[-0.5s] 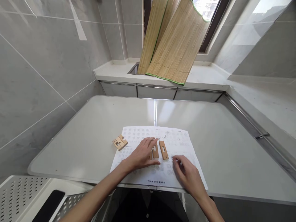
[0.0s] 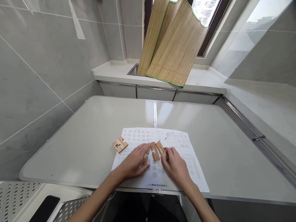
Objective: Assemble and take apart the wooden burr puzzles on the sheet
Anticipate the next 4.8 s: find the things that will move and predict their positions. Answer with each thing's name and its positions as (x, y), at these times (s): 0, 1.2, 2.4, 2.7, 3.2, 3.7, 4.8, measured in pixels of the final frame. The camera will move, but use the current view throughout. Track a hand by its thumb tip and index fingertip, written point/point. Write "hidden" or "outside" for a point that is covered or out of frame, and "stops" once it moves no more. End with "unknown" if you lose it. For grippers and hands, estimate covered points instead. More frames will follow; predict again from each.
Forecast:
dark wooden slat burr puzzle: (155, 152) (154, 146) (152, 149) (151, 149) (150, 150) (150, 150) (140, 144)
left hand: (148, 164)/(153, 145) (147, 150)/(148, 156) (146, 152)/(147, 159) (146, 152)/(147, 159) (147, 152)/(148, 158) (147, 152)/(149, 158) (138, 147)/(144, 149)
right hand: (164, 155)/(163, 150) (160, 152)/(157, 148) (157, 157)/(154, 145) (158, 157)/(154, 146) (155, 159)/(151, 148) (154, 160)/(148, 148) (163, 142)/(159, 145)

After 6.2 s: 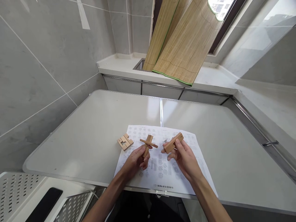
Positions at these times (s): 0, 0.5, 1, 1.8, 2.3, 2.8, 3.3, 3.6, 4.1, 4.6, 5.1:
dark wooden slat burr puzzle: (148, 144) (147, 142) (147, 142) (150, 146) (152, 151) (159, 153) (197, 135) (195, 134) (194, 133) stops
left hand: (147, 147)/(150, 151) (148, 148)/(152, 147) (146, 148)/(151, 147) (149, 153)/(150, 162) (150, 158)/(151, 168) (147, 153)/(149, 171) (154, 159)/(151, 168) (154, 161)/(150, 168) (155, 160)/(151, 167) (155, 160)/(151, 166) (137, 142)/(131, 139)
right hand: (175, 140)/(169, 141) (167, 142)/(163, 142) (164, 145)/(160, 141) (157, 147)/(154, 147) (158, 155)/(157, 155) (164, 158)/(164, 168) (198, 138)/(199, 145) (194, 136)/(196, 142) (195, 135)/(197, 144) (194, 135)/(197, 146) (185, 163)/(185, 173)

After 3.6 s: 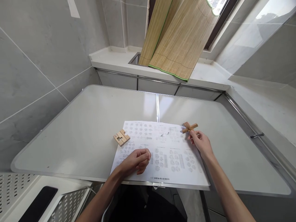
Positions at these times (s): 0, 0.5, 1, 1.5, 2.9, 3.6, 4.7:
light wooden block burr puzzle: (122, 138) (122, 138) (122, 138) (124, 139) (149, 155) (143, 155) (138, 154)
left hand: (151, 155)/(147, 162) (152, 154)/(147, 161) (152, 154)/(148, 161) (133, 137)/(128, 135) (150, 167)/(148, 149) (145, 166)/(142, 146) (130, 147)/(135, 152)
right hand: (189, 130)/(191, 136) (189, 129)/(192, 138) (189, 130)/(192, 140) (181, 156)/(181, 166) (159, 163)/(158, 158) (157, 160)/(153, 155) (145, 160)/(146, 151)

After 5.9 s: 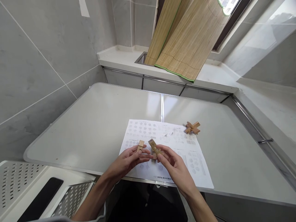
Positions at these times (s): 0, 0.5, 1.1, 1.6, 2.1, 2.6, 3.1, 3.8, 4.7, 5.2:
light wooden block burr puzzle: (141, 147) (148, 151) (150, 149) (147, 149) (144, 149) (140, 148) (145, 150) (148, 154) (151, 159) (147, 155)
left hand: (144, 151)/(149, 151) (151, 158)/(154, 155) (154, 162)/(151, 142) (151, 161)/(146, 148) (149, 158)/(143, 146) (145, 158)/(139, 145) (149, 161)/(144, 145) (153, 167)/(148, 147) (155, 175)/(153, 150) (151, 167)/(147, 146)
right hand: (158, 153)/(155, 147) (156, 154)/(154, 152) (158, 151)/(155, 150) (158, 149)/(155, 147) (153, 155)/(157, 147) (151, 148)/(154, 155) (153, 156)/(149, 156) (156, 159)/(153, 158) (155, 161)/(147, 156) (153, 152)/(149, 159)

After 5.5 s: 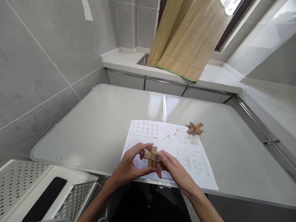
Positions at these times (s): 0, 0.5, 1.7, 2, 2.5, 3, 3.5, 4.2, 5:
light wooden block burr puzzle: (152, 157) (197, 147) (200, 139) stops
left hand: (154, 169)/(153, 146) (141, 148)/(139, 142) (138, 143)/(135, 138) (137, 144)/(135, 139) (136, 143)/(134, 139) (138, 141)/(135, 139) (138, 141)/(135, 139) (137, 141)/(134, 139) (135, 142)/(134, 141)
right hand: (160, 152)/(158, 166) (202, 149)/(200, 153) (195, 155)/(193, 156) (194, 152)/(192, 151) (189, 157)/(186, 158) (191, 155)/(187, 158) (192, 155)/(188, 158) (191, 156)/(188, 158) (194, 125)/(201, 134)

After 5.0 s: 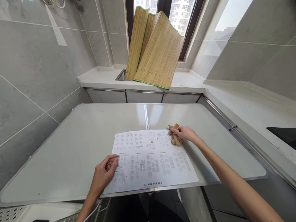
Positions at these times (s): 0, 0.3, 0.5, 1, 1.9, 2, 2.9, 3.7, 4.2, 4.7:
dark wooden slat burr puzzle: (173, 129) (168, 127) (160, 131) (142, 160) (140, 159) (142, 160) (143, 161) (143, 160) (143, 162) (146, 157)
left hand: (118, 160)/(119, 158) (118, 160)/(119, 159) (119, 160)/(120, 160) (146, 175)/(143, 149) (143, 171)/(142, 148) (143, 169)/(144, 148) (147, 171)/(147, 148) (147, 172)/(149, 153) (149, 175)/(155, 162) (148, 169)/(151, 167)
right hand: (172, 130)/(179, 137) (170, 128)/(175, 133) (163, 132)/(169, 138) (147, 159)/(149, 163) (153, 155)/(151, 156) (149, 159)/(148, 161) (149, 157)/(149, 165) (149, 154)/(147, 165) (149, 155)/(150, 170) (153, 153)/(153, 166)

